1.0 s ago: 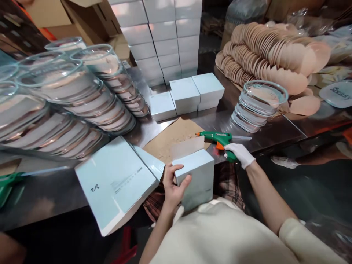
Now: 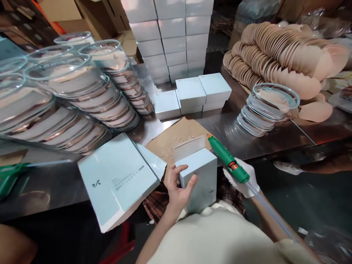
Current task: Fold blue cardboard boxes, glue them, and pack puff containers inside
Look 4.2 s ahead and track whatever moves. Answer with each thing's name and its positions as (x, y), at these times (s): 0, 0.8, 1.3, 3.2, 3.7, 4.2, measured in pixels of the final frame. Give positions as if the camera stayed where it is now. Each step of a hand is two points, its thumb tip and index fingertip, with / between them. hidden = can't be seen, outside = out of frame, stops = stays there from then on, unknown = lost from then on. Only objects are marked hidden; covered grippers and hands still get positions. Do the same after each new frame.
green hot glue gun: (229, 161) (225, 142) stops
light blue cardboard box: (197, 178) (198, 188) (197, 188) (178, 160) (202, 165) (194, 162)
bunch of clear puff containers: (274, 100) (274, 100) (274, 100) (248, 127) (224, 143) (194, 164)
left hand: (193, 175)/(185, 168) (184, 184)/(159, 169) (184, 183)/(180, 179) (185, 175)/(166, 165) (208, 179)/(180, 152) (177, 183)/(176, 164)
right hand: (221, 168)/(228, 170) (225, 167)/(206, 159) (214, 184)/(203, 167) (249, 137)/(243, 121) unknown

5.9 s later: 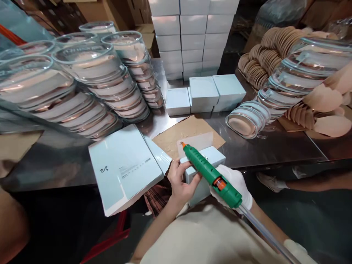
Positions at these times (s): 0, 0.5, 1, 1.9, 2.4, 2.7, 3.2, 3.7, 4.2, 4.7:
green hot glue gun: (213, 177) (229, 143) stops
light blue cardboard box: (201, 172) (198, 175) (206, 182) (196, 174) (177, 118) (178, 92) stops
light blue cardboard box: (125, 167) (125, 167) (125, 167) (125, 167) (125, 167) (125, 167) (97, 158) (192, 183) (198, 195) (198, 170)
left hand: (198, 171)/(194, 165) (192, 170)/(187, 164) (192, 174)/(180, 163) (173, 162)/(171, 163) (152, 165)/(135, 144) (124, 173)/(89, 164) (113, 173)/(93, 174) (181, 188)/(182, 173) (191, 212)/(193, 180) (190, 190)/(172, 169)
right hand: (211, 178)/(214, 181) (228, 147)/(222, 155) (215, 152)/(206, 147) (220, 184)/(218, 146) (187, 132)/(182, 120) (176, 100)/(174, 93) (204, 158)/(195, 147) (214, 168)/(212, 163) (223, 195)/(201, 201) (218, 183)/(226, 150)

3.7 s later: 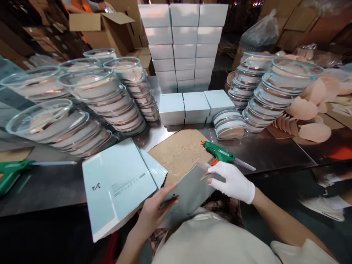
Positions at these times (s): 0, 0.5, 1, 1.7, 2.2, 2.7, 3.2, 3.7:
green hot glue gun: (220, 154) (220, 154) (220, 154) (219, 156) (245, 152) (207, 183) (226, 154) (219, 151)
light blue cardboard box: (187, 195) (193, 208) (193, 181) (185, 191) (193, 190) (198, 189) (193, 190) (198, 194)
left hand: (175, 201)/(176, 185) (187, 228)/(188, 192) (185, 204)/(166, 182) (177, 192)/(172, 185) (187, 180)/(182, 173) (192, 182)/(187, 175) (185, 186)/(180, 179) (186, 190)/(176, 177)
right hand: (208, 178)/(205, 173) (217, 206)/(197, 214) (211, 194)/(218, 160) (220, 166)/(227, 169) (226, 169)/(227, 172) (205, 187)/(207, 187) (223, 161)/(219, 167) (211, 164)/(203, 159)

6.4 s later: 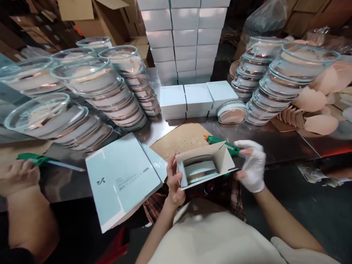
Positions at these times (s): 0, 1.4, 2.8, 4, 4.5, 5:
light blue cardboard box: (203, 167) (201, 182) (199, 186) (192, 162) (228, 85) (224, 86)
left hand: (181, 189)/(185, 170) (195, 172)/(191, 168) (181, 172)/(169, 162) (161, 171)/(152, 152) (126, 184)/(95, 176) (95, 173)/(85, 179)

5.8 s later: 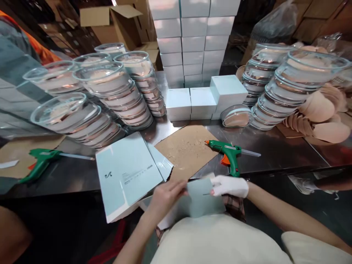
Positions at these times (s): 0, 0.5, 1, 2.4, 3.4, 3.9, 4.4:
green hot glue gun: (227, 152) (227, 152) (227, 152) (217, 175) (229, 168) (240, 150) (232, 146)
light blue cardboard box: (193, 199) (199, 174) (202, 177) (204, 184) (199, 184) (198, 184) (205, 189)
left hand: (189, 196)/(189, 179) (186, 193)/(177, 174) (195, 192)/(187, 176) (201, 172)/(196, 167) (193, 173)/(187, 167) (190, 175)/(185, 169) (192, 183)/(185, 173)
right hand: (209, 194)/(200, 194) (220, 194)/(223, 163) (218, 170)/(223, 159) (215, 182)/(219, 181) (219, 177)/(222, 178) (228, 155)/(226, 159) (214, 157)/(212, 152)

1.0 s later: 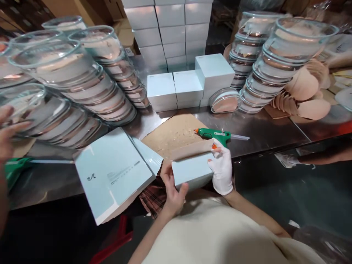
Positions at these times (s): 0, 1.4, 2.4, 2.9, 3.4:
green hot glue gun: (216, 136) (205, 163) (216, 155) (228, 135) (217, 131)
light blue cardboard box: (193, 166) (195, 173) (189, 173) (188, 174) (195, 177)
left hand: (186, 182)/(177, 167) (191, 162)/(185, 157) (182, 164)/(176, 159) (179, 166)/(173, 161) (182, 173)/(174, 165)
right hand: (208, 158)/(212, 146) (206, 169)/(210, 168) (209, 165)/(212, 164) (218, 141)/(216, 145) (203, 145)/(201, 140)

